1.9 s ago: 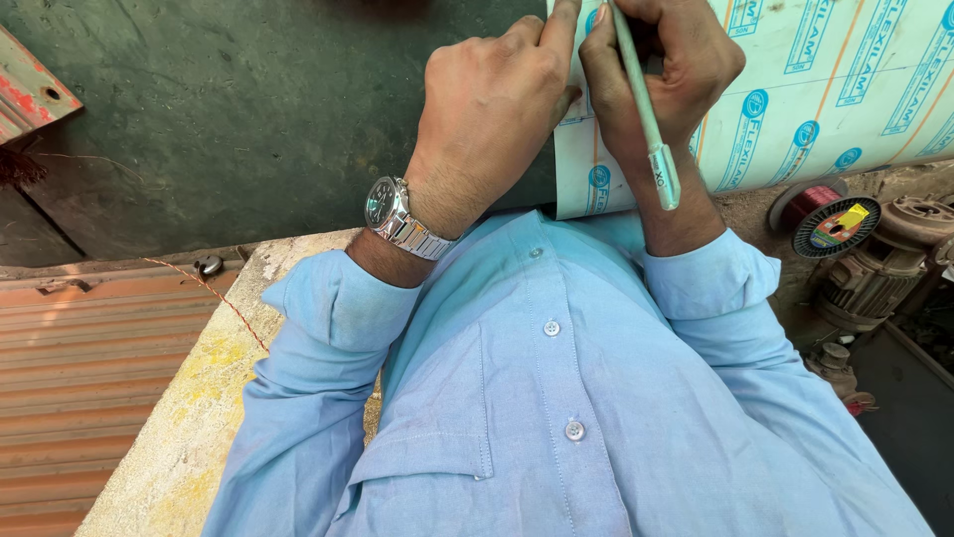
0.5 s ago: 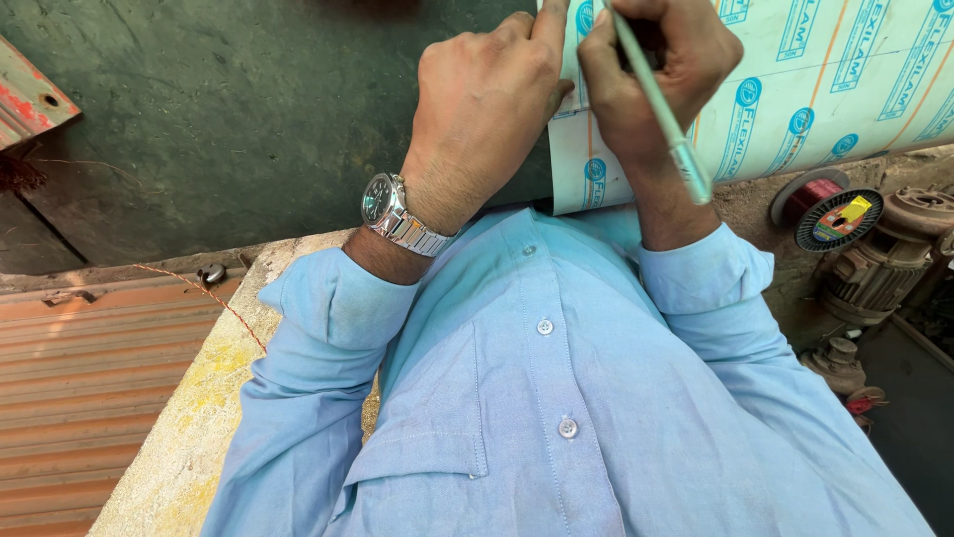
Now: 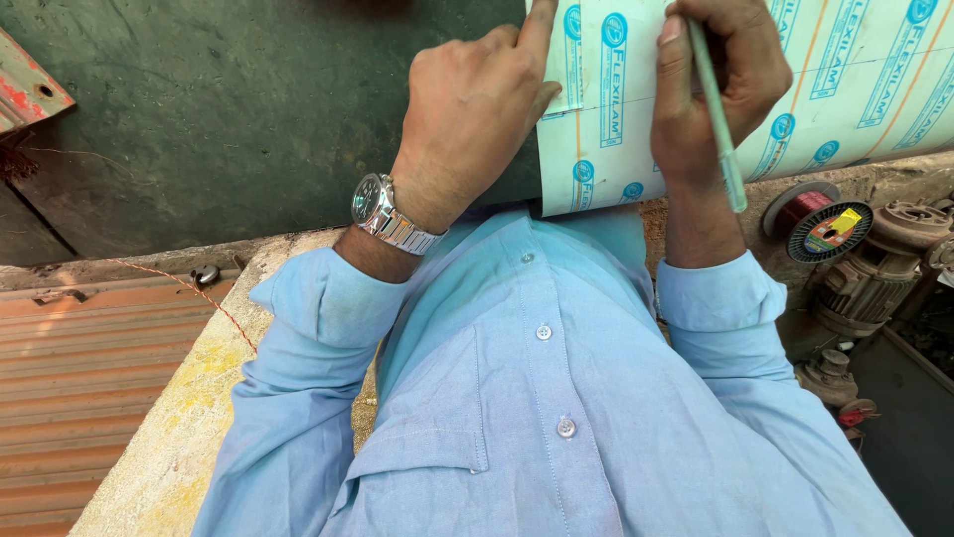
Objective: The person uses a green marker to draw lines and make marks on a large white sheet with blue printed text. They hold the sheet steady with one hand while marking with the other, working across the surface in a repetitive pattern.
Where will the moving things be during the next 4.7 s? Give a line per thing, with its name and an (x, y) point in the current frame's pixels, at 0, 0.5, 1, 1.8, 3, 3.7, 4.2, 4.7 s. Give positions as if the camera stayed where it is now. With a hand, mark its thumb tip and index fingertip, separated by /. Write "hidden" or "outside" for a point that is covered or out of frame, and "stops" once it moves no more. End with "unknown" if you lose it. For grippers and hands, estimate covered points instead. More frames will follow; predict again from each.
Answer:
green pen: (715, 107) (641, 110) (612, 115) (610, 116) (623, 112) (624, 112) (637, 114) (653, 107)
large white sheet with blue print: (760, 84) (723, 90) (718, 96) stops
left hand: (557, 96)/outside (571, 98)/outside (567, 86)/(547, 14) (564, 88)/(538, 24) (554, 68)/(524, 45) (566, 81)/(543, 20) (568, 82)/(541, 27) (568, 84)/(541, 29)
right hand: (677, 12)/(680, 12) (594, 32)/(609, 6) (569, 42)/(586, 8) (567, 39)/(589, 8) (580, 55)/(598, 35) (582, 51)/(603, 13) (599, 45)/(620, 12) (605, 18)/(623, 23)

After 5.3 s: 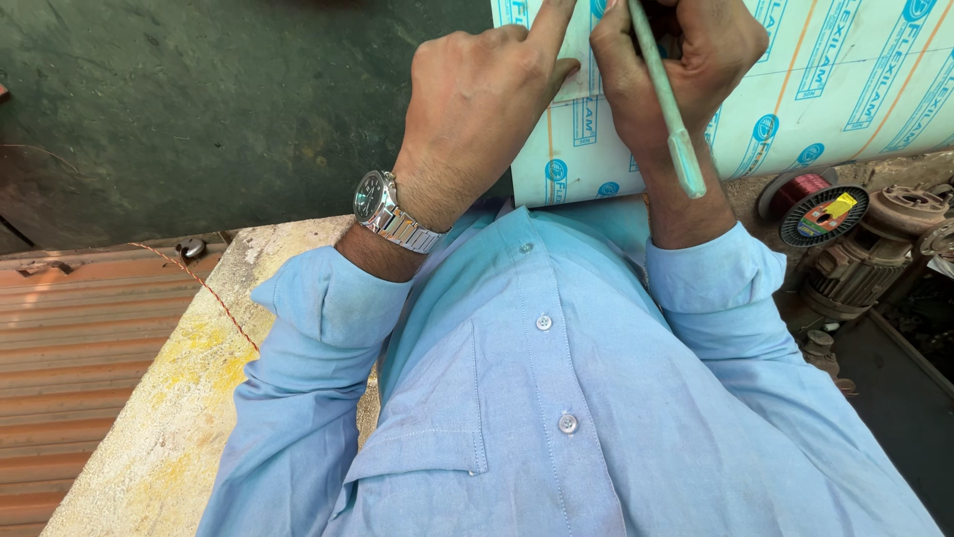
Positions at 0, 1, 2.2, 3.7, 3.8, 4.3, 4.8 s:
green pen: (665, 90) (658, 85) (637, 92) (610, 94) (609, 94) (767, 52) (713, 80)
large white sheet with blue print: (742, 81) (742, 81) (710, 68) (701, 78) stops
small printed template strip: (580, 45) (577, 37) (573, 37) (554, 44) (553, 44) (565, 40) (573, 42)
left hand: (577, 64)/outside (577, 68)/outside (585, 60)/outside (566, 57)/outside (566, 57)/outside (565, 57)/(537, 17) (572, 70)/outside
right hand: outside outside (596, 30)/outside (570, 23)/outside (574, 28)/outside outside outside

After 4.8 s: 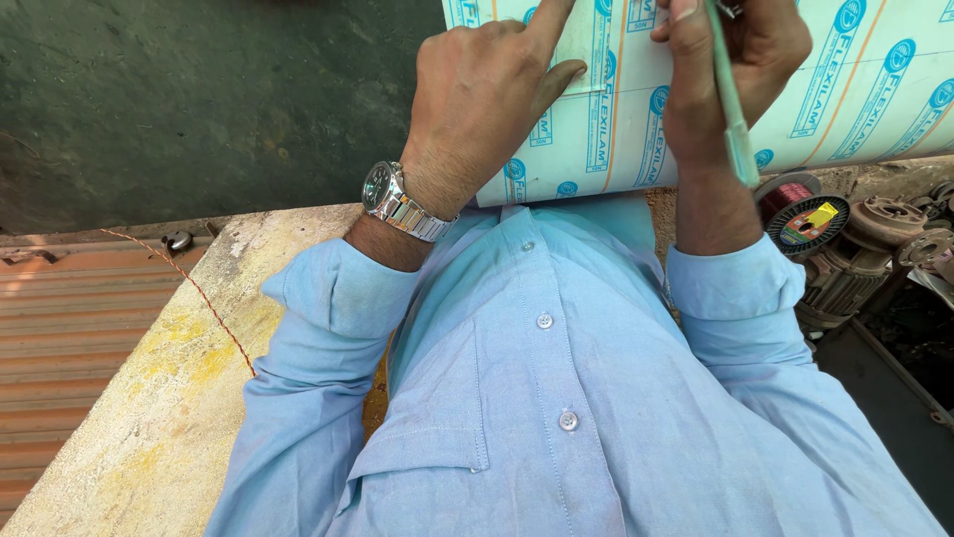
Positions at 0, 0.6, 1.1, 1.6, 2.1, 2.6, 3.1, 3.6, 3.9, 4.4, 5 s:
green pen: (726, 82) (687, 87) (686, 77) (680, 79) (682, 76) (682, 83) (651, 77) (636, 84) (621, 88) (624, 91) (674, 96)
large white sheet with blue print: (707, 82) (707, 82) (707, 82) (707, 82) (707, 82) (707, 82) (715, 60) (703, 60) (701, 70) stops
small printed template strip: (586, 40) (595, 36) (594, 37) (595, 36) (593, 37) (589, 34) (532, 41) (577, 35) (574, 37) (572, 38) (593, 50)
left hand: (584, 69)/outside (589, 76)/outside (590, 77)/outside (593, 74)/outside (592, 71)/outside (592, 74)/outside (535, 88)/outside (577, 84)/outside (580, 81)/outside (583, 78)/outside (590, 99)/outside
right hand: outside outside outside outside outside outside outside (604, 9)/outside (592, 16)/outside (593, 7)/outside (644, 5)/outside

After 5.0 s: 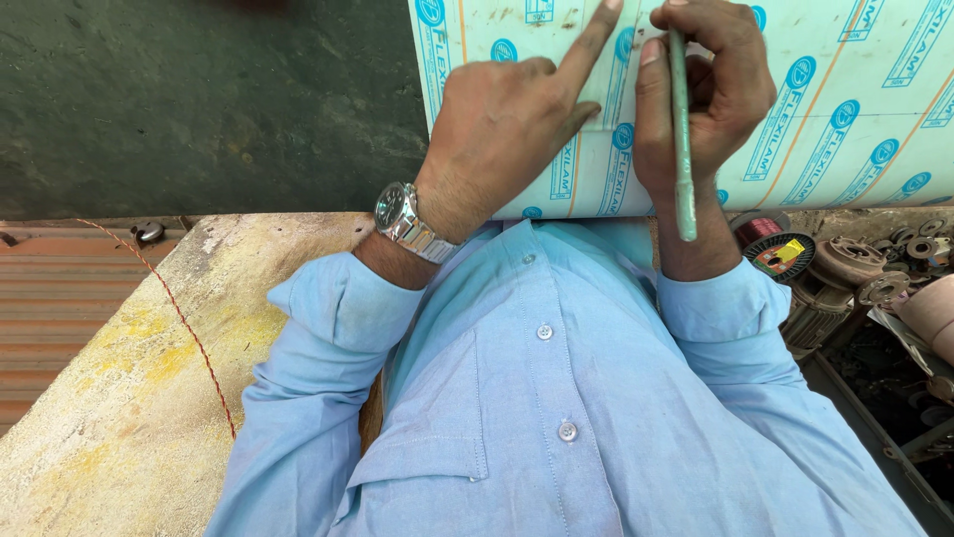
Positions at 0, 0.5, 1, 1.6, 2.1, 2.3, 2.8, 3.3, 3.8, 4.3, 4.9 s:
green pen: (681, 119) (739, 169) (719, 160) (694, 134) (690, 124) (686, 120) (692, 129) (680, 128) (676, 129) (689, 143) (714, 122)
small printed template strip: (605, 72) (549, 84) (550, 55) (610, 53) (605, 55) (605, 54) (610, 53) (607, 51) (607, 50) (608, 51) (618, 46)
left hand: (598, 117)/outside (546, 126)/(541, 29) (545, 75)/outside (583, 79)/outside (584, 77)/outside (584, 75)/outside (583, 76)/outside (583, 73)/outside (586, 72)/outside (589, 69)/outside (595, 69)/outside
right hand: (657, 34)/(666, 13) (695, 54)/(674, 77) (672, 58)/(678, 60) (662, 39)/(681, 24) (658, 22)/(674, 6) (663, 32)/(685, 6) (655, 32)/(678, 22) (642, 34)/(664, 21) (638, 39)/(661, 22) (647, 41)/(664, 33) (680, 29)/(699, 9)

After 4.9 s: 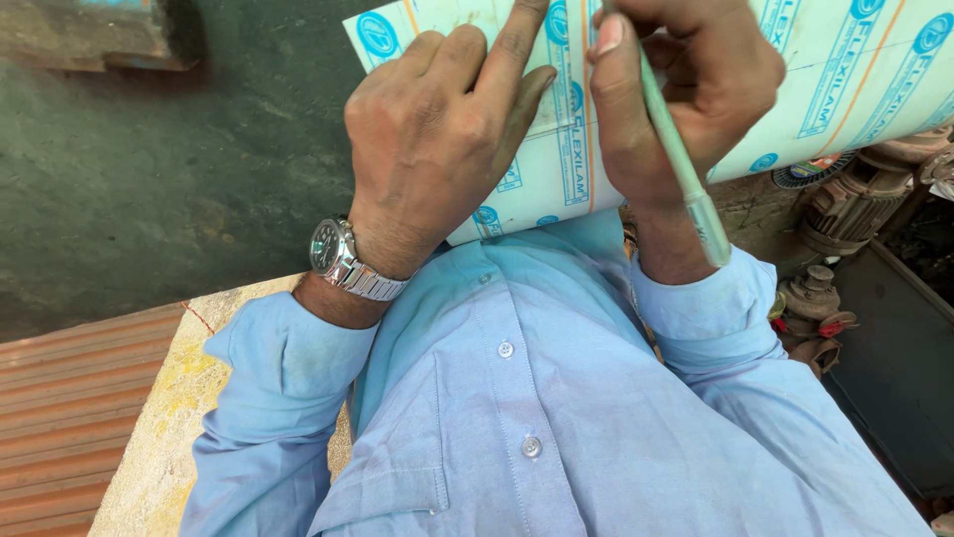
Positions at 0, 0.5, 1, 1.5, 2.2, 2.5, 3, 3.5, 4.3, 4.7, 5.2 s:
green pen: (663, 122) (640, 117) (653, 130) (689, 108) (577, 139) (524, 135) (631, 128) (621, 111) (612, 106) (763, 247) (746, 77)
large white sheet with blue print: (663, 92) (663, 92) (663, 92) (656, 91) (656, 93) (670, 56) (685, 69) (669, 78) (669, 78) (669, 74) (663, 53)
small printed template strip: (547, 55) (542, 58) (544, 59) (530, 73) (477, 64) (403, 61) (512, 41) (517, 47) (515, 48) (513, 49) (478, 37)
left hand: (531, 81)/outside (536, 77)/outside (540, 80)/(526, 3) (523, 98)/(519, 7) (465, 96)/(450, 4) (419, 93)/outside (512, 75)/outside (510, 79)/outside (515, 73)/outside (508, 78)/outside (492, 74)/outside
right hand: (606, 29)/(621, 4) (579, 12)/(607, 14) (588, 20)/(612, 24) (626, 12)/(650, 5) (525, 43)/(530, 17) (463, 47)/(461, 19) (571, 31)/(601, 19) (553, 1)/outside outside/(562, 0) (625, 57)/(634, 48) outside

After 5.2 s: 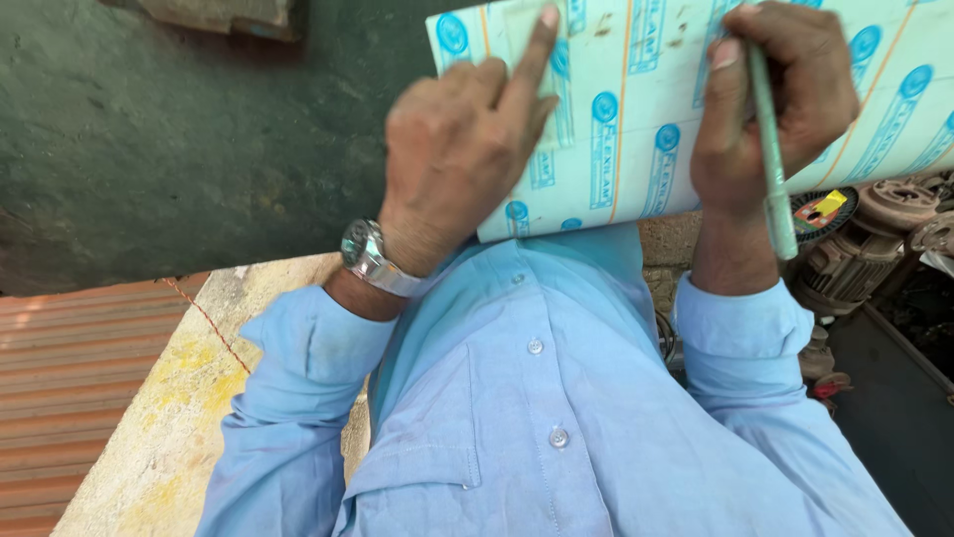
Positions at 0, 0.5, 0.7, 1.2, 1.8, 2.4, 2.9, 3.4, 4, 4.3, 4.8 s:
green pen: (768, 127) (612, 150) (610, 153) (611, 148) (611, 143) (606, 145) (635, 143) (789, 131) (629, 137) (636, 129) (641, 126)
large white sheet with blue print: (701, 101) (625, 116) stops
left hand: (552, 106)/(549, 19) (556, 107)/(549, 29) (556, 108)/(547, 29) (553, 111)/(544, 34) (548, 103)/(546, 35) (543, 103)/(540, 35) (547, 103)/(538, 29) (557, 100)/(539, 38) stops
right hand: (728, 38)/(736, 22) (576, 103)/(576, 67) (576, 102)/(574, 65) (571, 92)/(575, 63) (573, 88)/(573, 57) (572, 91)/(567, 59) (592, 82)/(606, 51) (749, 53)/(727, 54) (576, 45)/(599, 44) (581, 44)/(596, 43) (586, 43)/(598, 49)

